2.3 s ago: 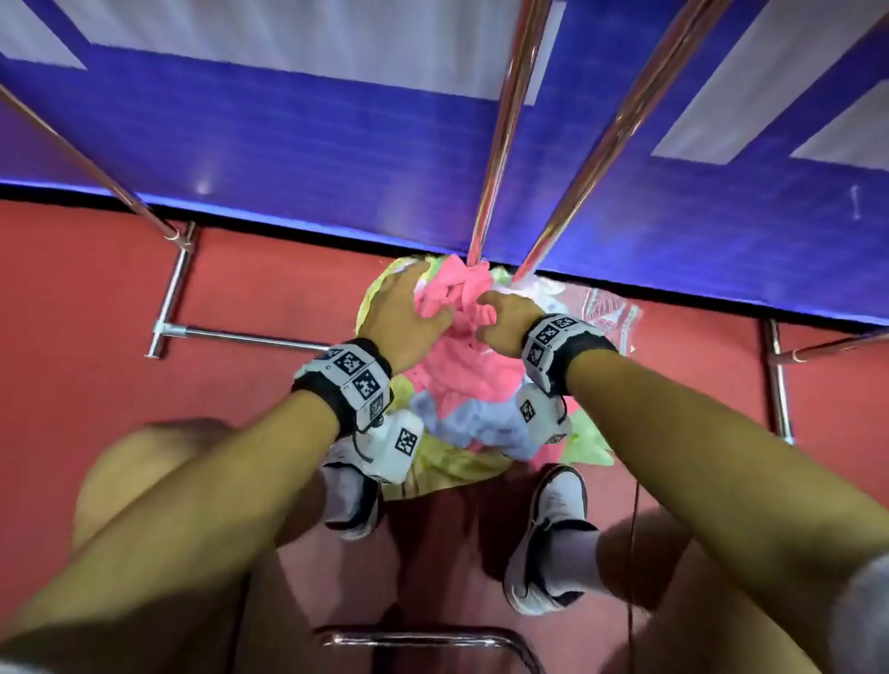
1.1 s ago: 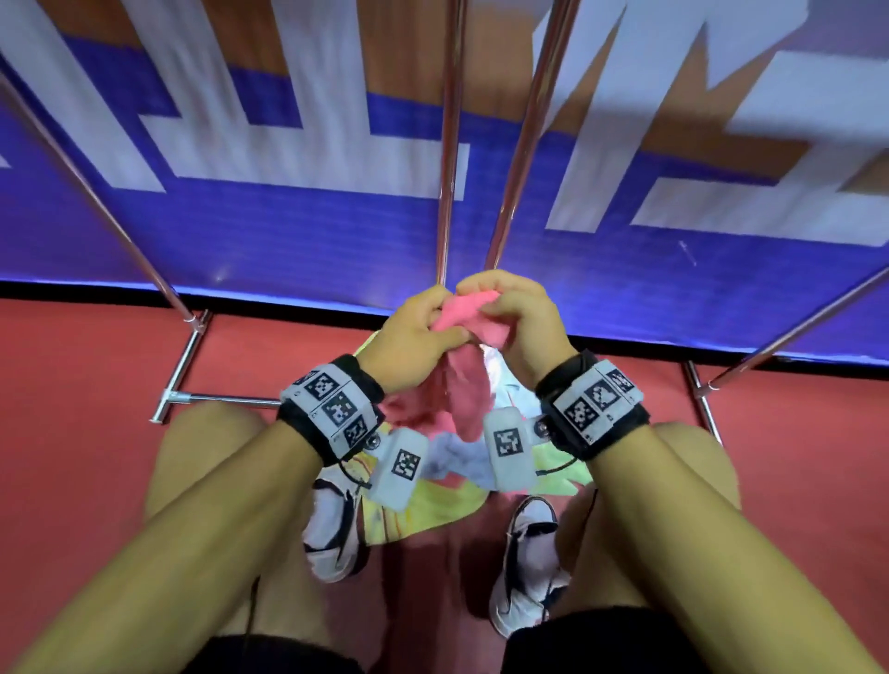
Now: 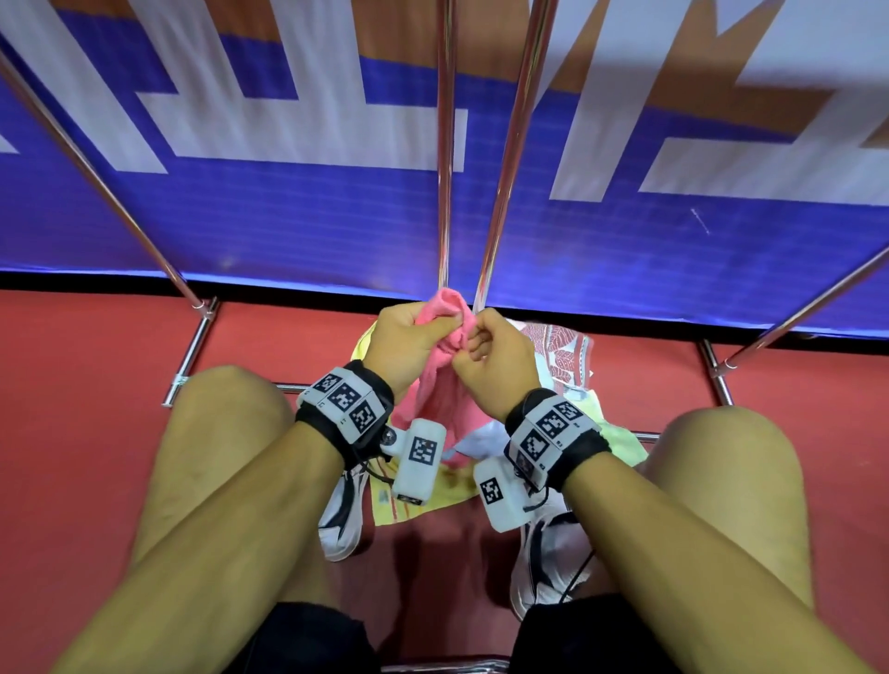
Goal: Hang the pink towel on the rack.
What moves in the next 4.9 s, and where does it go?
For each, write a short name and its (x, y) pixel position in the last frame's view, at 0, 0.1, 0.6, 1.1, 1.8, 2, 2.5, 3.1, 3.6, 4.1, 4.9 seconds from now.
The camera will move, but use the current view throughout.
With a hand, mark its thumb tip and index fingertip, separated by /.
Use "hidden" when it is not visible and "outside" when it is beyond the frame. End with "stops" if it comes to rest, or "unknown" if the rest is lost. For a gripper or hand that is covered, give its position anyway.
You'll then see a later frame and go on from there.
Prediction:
bright pink towel: (442, 375) (438, 374) (444, 365) (438, 368) (442, 377) (451, 363) (441, 364) (445, 370) (449, 379) (442, 344) (439, 338)
left hand: (465, 317)/(464, 326) (455, 300)/(452, 327) (426, 291)/(404, 324) (350, 269)/(364, 294) (395, 294)/(400, 307) (443, 304)/(456, 302) (446, 296)/(460, 297) (453, 302)/(470, 317) (473, 308)/(485, 311) (423, 270)/(438, 278) (388, 276)/(404, 280)
right hand: (464, 357)/(466, 346) (464, 356)/(459, 347) (486, 328)/(481, 336) (505, 365)/(515, 374) (514, 327)/(507, 309) (494, 327)/(476, 318) (464, 312)/(455, 322) (460, 309)/(460, 319) (461, 312)/(464, 323) (464, 339)/(486, 350) (494, 307)/(523, 316)

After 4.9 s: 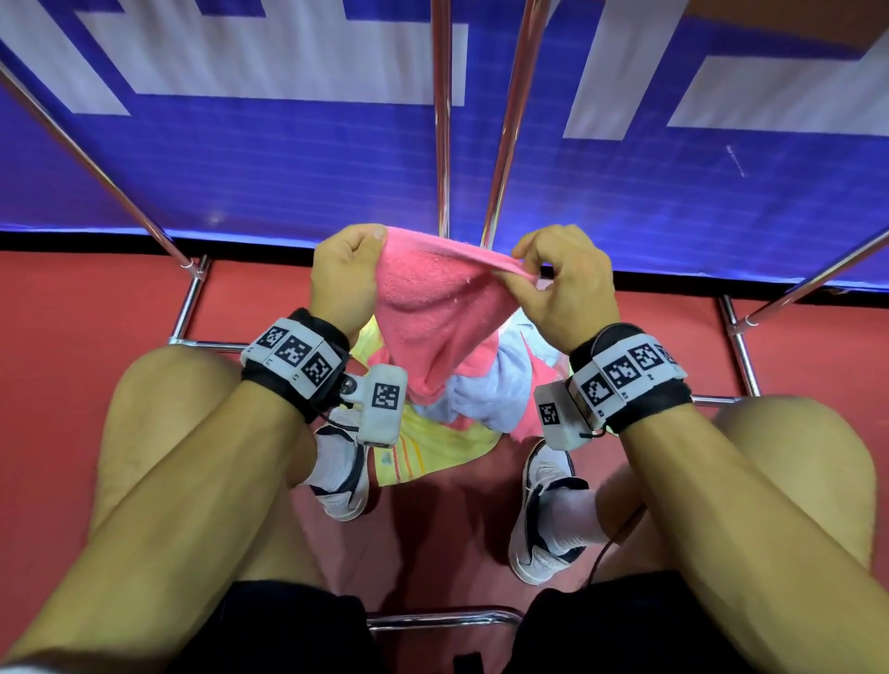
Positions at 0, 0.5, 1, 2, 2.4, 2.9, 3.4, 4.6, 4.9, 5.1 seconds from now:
bright pink towel: (435, 303) (437, 295) (451, 290) (450, 336) (454, 330) (456, 330) (445, 315) (455, 71) outside hidden
left hand: (377, 231)/(395, 236) (371, 221)/(390, 227) (381, 218)/(399, 229) (465, 248)/(480, 250) (466, 244)/(483, 255) (483, 273)/(484, 261) (452, 249)/(468, 253) outside unknown
right hand: (497, 267)/(531, 277) (514, 260)/(538, 260) (528, 235)/(533, 244) (475, 278)/(469, 270) (474, 266)/(482, 265) (477, 266)/(489, 272) (469, 288)/(488, 287) outside unknown

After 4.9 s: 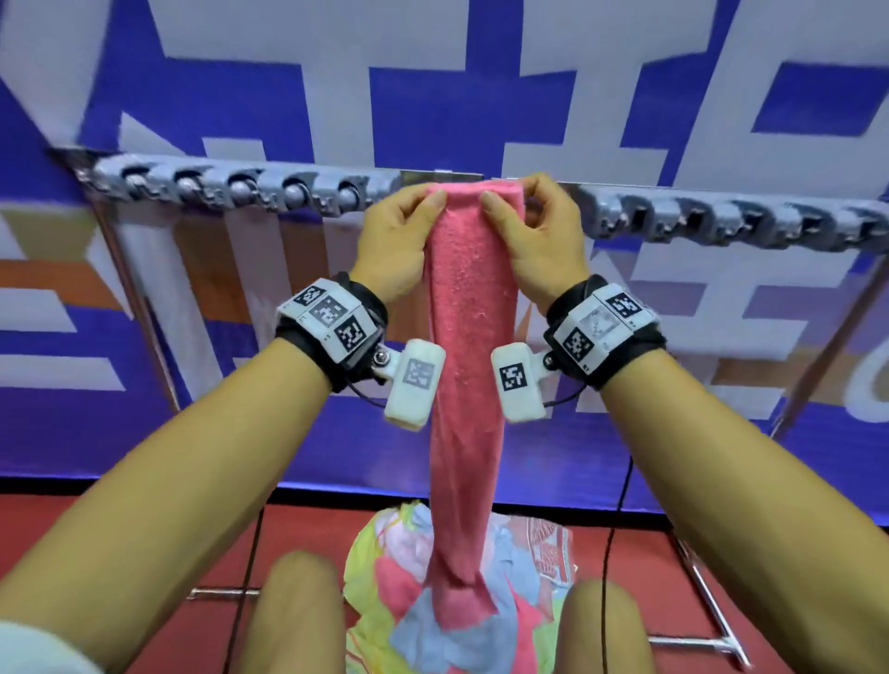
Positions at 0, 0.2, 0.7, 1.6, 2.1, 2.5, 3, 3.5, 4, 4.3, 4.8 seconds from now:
bright pink towel: (468, 389) (464, 374) (433, 372) (443, 409) (419, 365) (443, 269) (397, 291) (383, 252) (378, 235) (389, 216) (405, 231)
left hand: (451, 190)/(462, 193) (450, 139)/(464, 143) (436, 129)/(449, 134) (470, 256)/(487, 268) (433, 274)/(443, 288) (411, 245)/(413, 262) (387, 236)/(402, 239) (342, 212)/(338, 210) (328, 239)/(331, 182) (334, 218)/(341, 165) (348, 224)/(362, 179)
right hand: (484, 196)/(498, 203) (490, 139)/(511, 152) (456, 137)/(440, 127) (529, 253)/(544, 256) (421, 249)/(415, 289) (486, 202)/(486, 217) (390, 232)/(376, 239) (376, 202)/(373, 188) (359, 168)/(364, 155) (384, 175)/(383, 158) (393, 193)/(395, 177)

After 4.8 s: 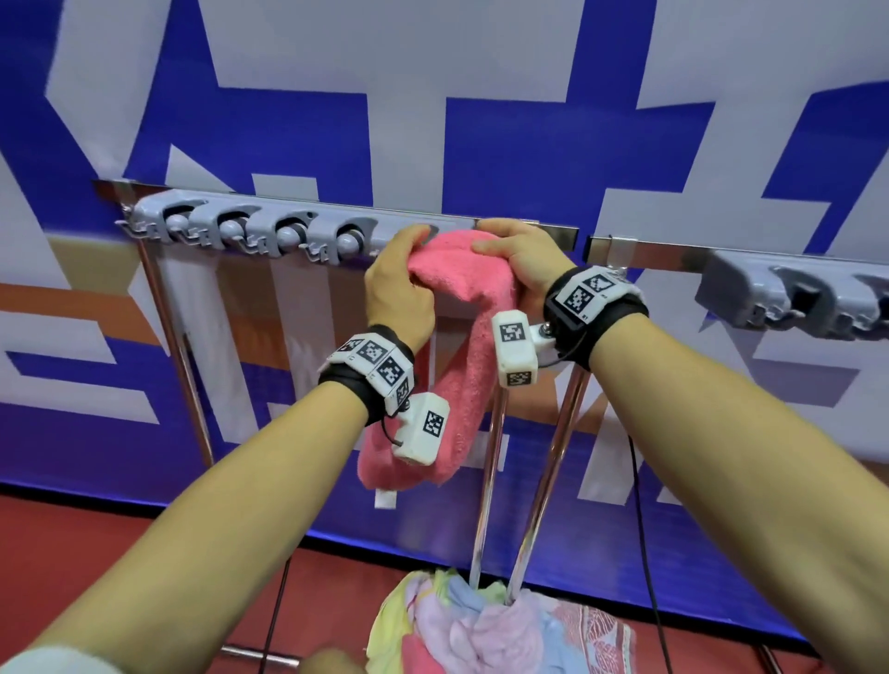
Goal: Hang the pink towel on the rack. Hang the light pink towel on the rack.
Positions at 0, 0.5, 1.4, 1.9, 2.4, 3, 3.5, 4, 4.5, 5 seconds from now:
bright pink towel: (474, 292) (458, 373) (455, 386) (431, 378) (423, 423) stops
light pink towel: (486, 635) (486, 635) (486, 635) (486, 635) (486, 635) (486, 635) (486, 635) (486, 635) (484, 655) (512, 660)
left hand: (408, 288)/(429, 235) (427, 296)/(449, 254) (457, 322)/(436, 277) (445, 345)/(410, 284) (482, 464)/(495, 387) (516, 583)/(525, 512) (488, 608)/(480, 555) (474, 615)/(468, 574) (477, 613)/(479, 574) (516, 603)/(512, 607)
right hand: (466, 252)/(469, 232) (463, 283)/(473, 283) (451, 344)/(449, 293) (447, 368)/(457, 312) (511, 469)/(518, 392) (546, 596)/(546, 523) (514, 660)/(513, 608) (485, 647)/(479, 615) (498, 656)/(498, 646) (531, 604)/(529, 599)

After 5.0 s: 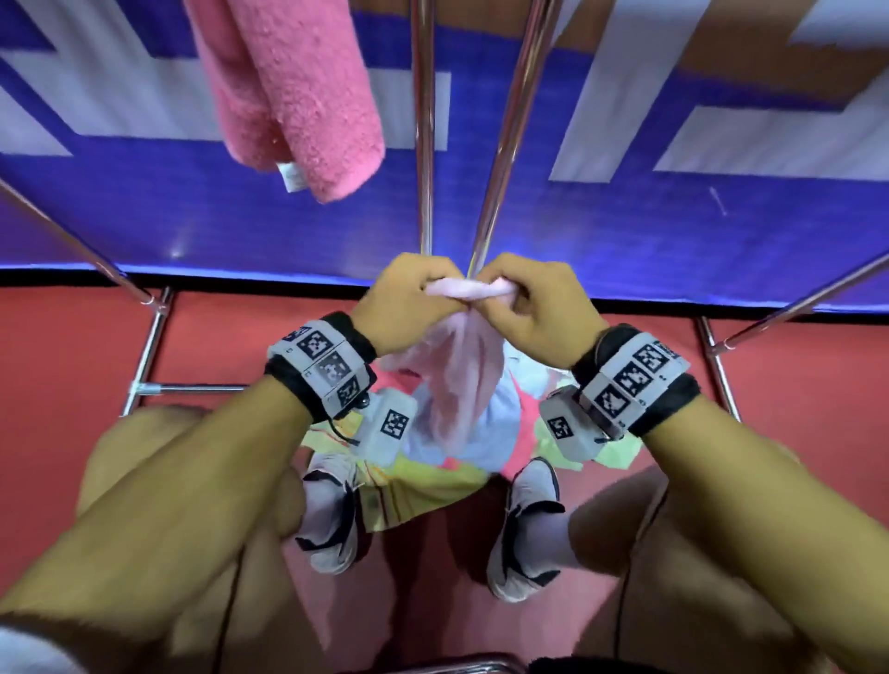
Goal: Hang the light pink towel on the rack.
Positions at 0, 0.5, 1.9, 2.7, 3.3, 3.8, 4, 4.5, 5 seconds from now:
light pink towel: (460, 359) (444, 377) (473, 483) (441, 446) (434, 440) (459, 458) (462, 465) stops
left hand: (464, 299)/(459, 304) (416, 299)/(424, 301) (481, 440)/(476, 426) (343, 333)/(349, 362) (285, 336)/(296, 362) (426, 386)/(432, 387) (461, 391)/(465, 395) (469, 390)/(494, 399) (459, 393)/(489, 404)
right hand: (484, 297)/(481, 292) (494, 336)/(511, 345) (498, 438)/(494, 410) (523, 425)/(526, 437) (552, 410)/(580, 412) (529, 403)/(523, 386) (524, 404)/(503, 403) (472, 416)/(485, 408) (479, 393)/(495, 405)

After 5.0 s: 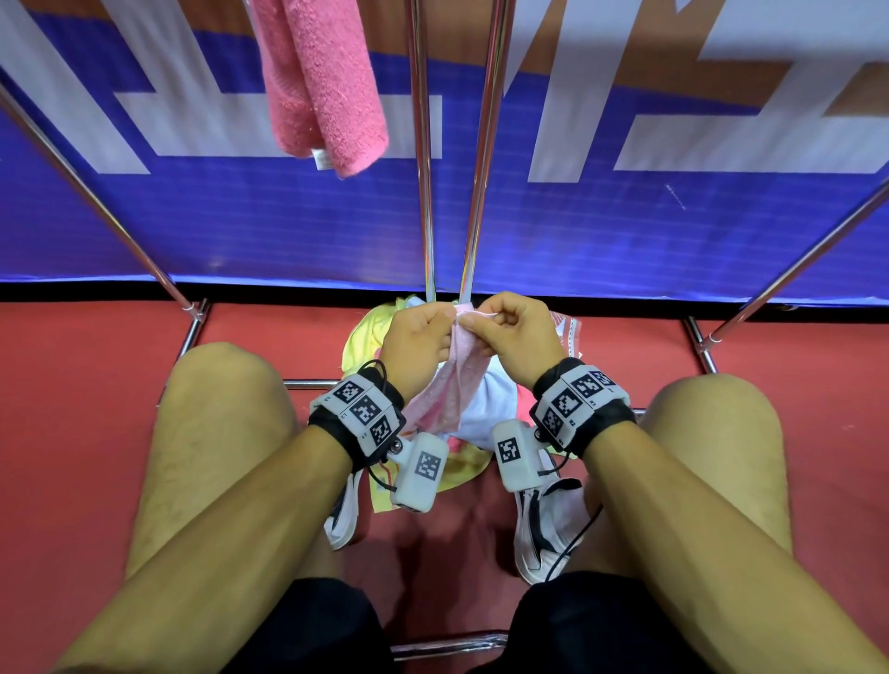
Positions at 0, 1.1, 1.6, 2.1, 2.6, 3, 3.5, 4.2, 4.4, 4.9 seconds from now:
light pink towel: (454, 375) (455, 375) (452, 376) (434, 342) (442, 330) (446, 333) (454, 344) (456, 371) stops
left hand: (447, 317)/(471, 321) (455, 317)/(473, 315) (459, 306)/(480, 306) (400, 274)/(414, 277) (381, 273)/(398, 270) (383, 270)/(396, 272) (405, 281)/(411, 293) (467, 300)/(484, 300) (467, 298)/(484, 298) (465, 305)/(487, 305)
right hand: (463, 317)/(476, 323) (459, 315)/(470, 330) (462, 320)/(468, 327) (482, 338)/(501, 351) (505, 290)/(517, 278) (515, 278)/(524, 290) (520, 294)/(519, 294) (484, 320)/(470, 312) (479, 313)/(470, 314) (479, 308)/(481, 312)

